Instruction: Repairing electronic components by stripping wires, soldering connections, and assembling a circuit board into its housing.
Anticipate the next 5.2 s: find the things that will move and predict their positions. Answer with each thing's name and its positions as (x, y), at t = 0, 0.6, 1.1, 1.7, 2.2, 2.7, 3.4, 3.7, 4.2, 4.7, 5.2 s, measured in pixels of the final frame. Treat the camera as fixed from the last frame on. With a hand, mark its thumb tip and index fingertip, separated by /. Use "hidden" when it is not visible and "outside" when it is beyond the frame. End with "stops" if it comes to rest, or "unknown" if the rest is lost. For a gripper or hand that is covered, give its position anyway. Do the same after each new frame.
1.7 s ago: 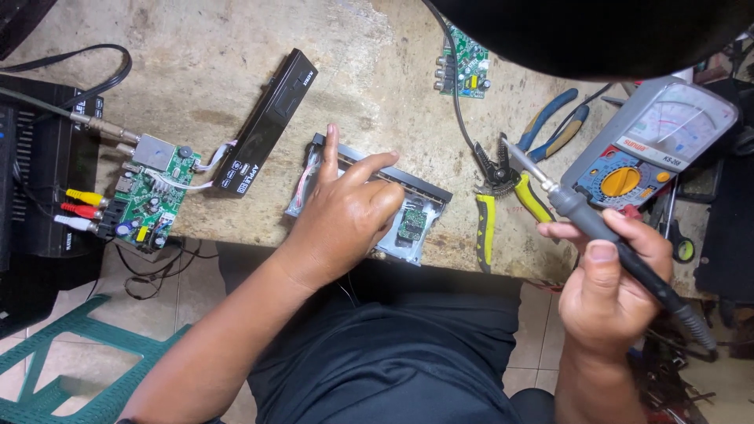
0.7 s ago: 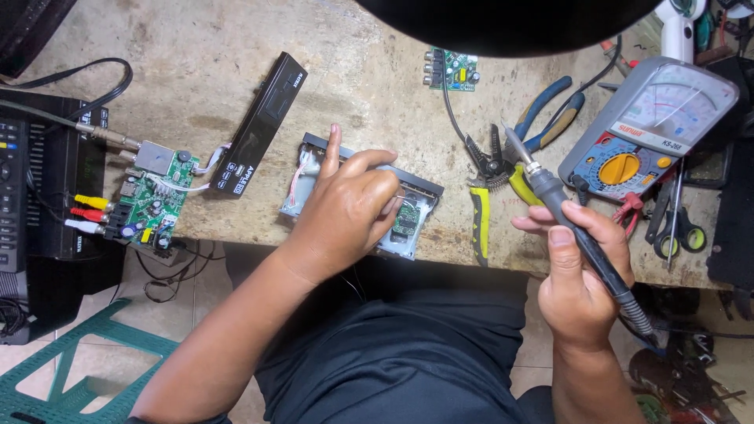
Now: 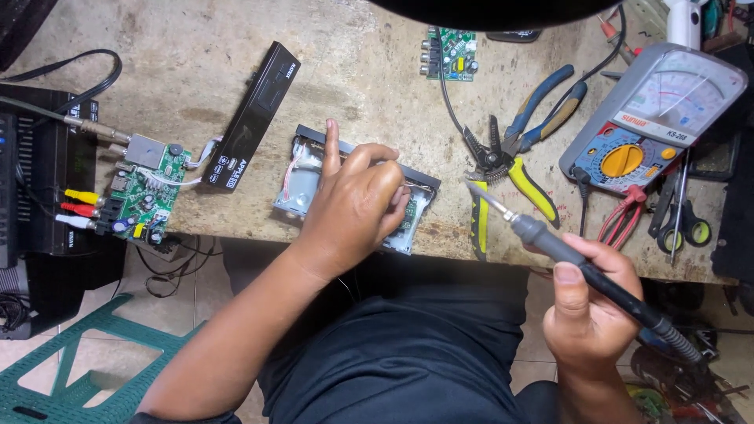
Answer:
soldering iron with grey and black handle: (565, 256) (530, 241) (520, 230) (516, 231) (514, 240) (526, 246) outside outside outside stops
right hand: (564, 266)/(574, 242) (527, 239)/(528, 227) (518, 227)/(521, 217) (513, 227)/(516, 218) (505, 232)/(511, 224) (520, 238)/(529, 230) outside outside outside (687, 195)/(726, 181) (476, 230)/(487, 209)

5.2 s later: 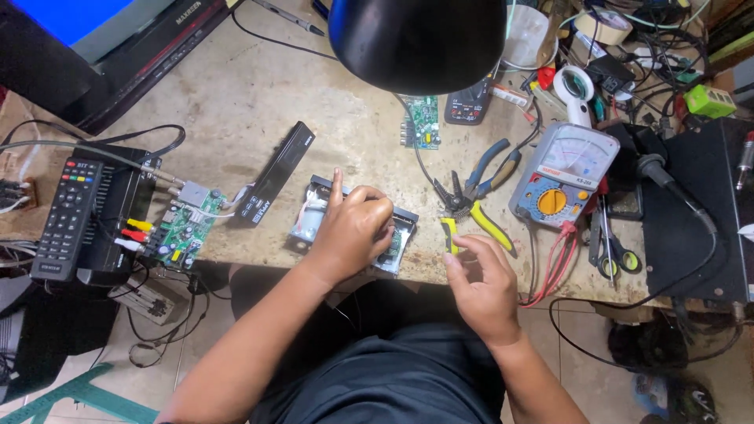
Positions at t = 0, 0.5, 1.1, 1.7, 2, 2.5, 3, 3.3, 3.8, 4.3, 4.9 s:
yellow-handled wire stripper: (459, 210) (459, 210) (474, 196) stops
left hand: (389, 228)/(381, 233) (389, 227)/(382, 231) (391, 227)/(382, 231) (395, 232)/(370, 236) (339, 261)/(319, 277) (371, 329)/(361, 312) (357, 248)/(350, 229) (372, 231)/(370, 216) (366, 231)/(367, 230) (362, 230)/(354, 220) (353, 227)/(340, 221)
right hand: (449, 255)/(456, 237) (424, 258)/(429, 233) (402, 275)/(435, 217) (396, 277)/(427, 203) (398, 278)/(424, 206) (398, 273)/(416, 214) (395, 272)/(411, 218) (394, 273)/(406, 215) stops

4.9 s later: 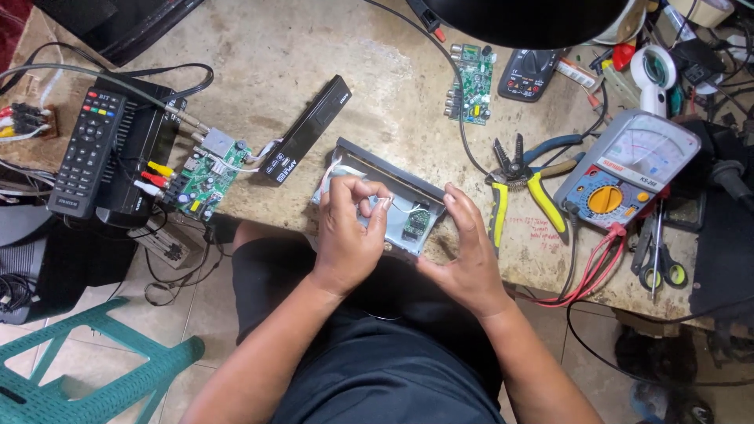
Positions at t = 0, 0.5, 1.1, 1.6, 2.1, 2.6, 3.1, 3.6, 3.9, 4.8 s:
open metal set-top box housing: (381, 198) (380, 198) (382, 199) (382, 200) (384, 200) (386, 197) (389, 195) (394, 203) (392, 199) (399, 188)
left hand: (382, 202)/(370, 195) (399, 201)/(372, 191) (386, 218)/(379, 204) (367, 237)/(350, 219) (361, 238)/(342, 211) (364, 235)/(345, 207) (371, 231)/(351, 199) (370, 242)/(347, 222) (364, 247)/(344, 226) (188, 266)/(178, 262)
right hand: (416, 253)/(444, 194) (416, 252)/(443, 194) (415, 251)/(446, 192) (414, 255)/(451, 197) (408, 261)/(460, 202) (409, 260)/(462, 199) (417, 258)/(470, 194) (425, 251)/(456, 187) (422, 251)/(458, 183) (455, 233)/(484, 200)

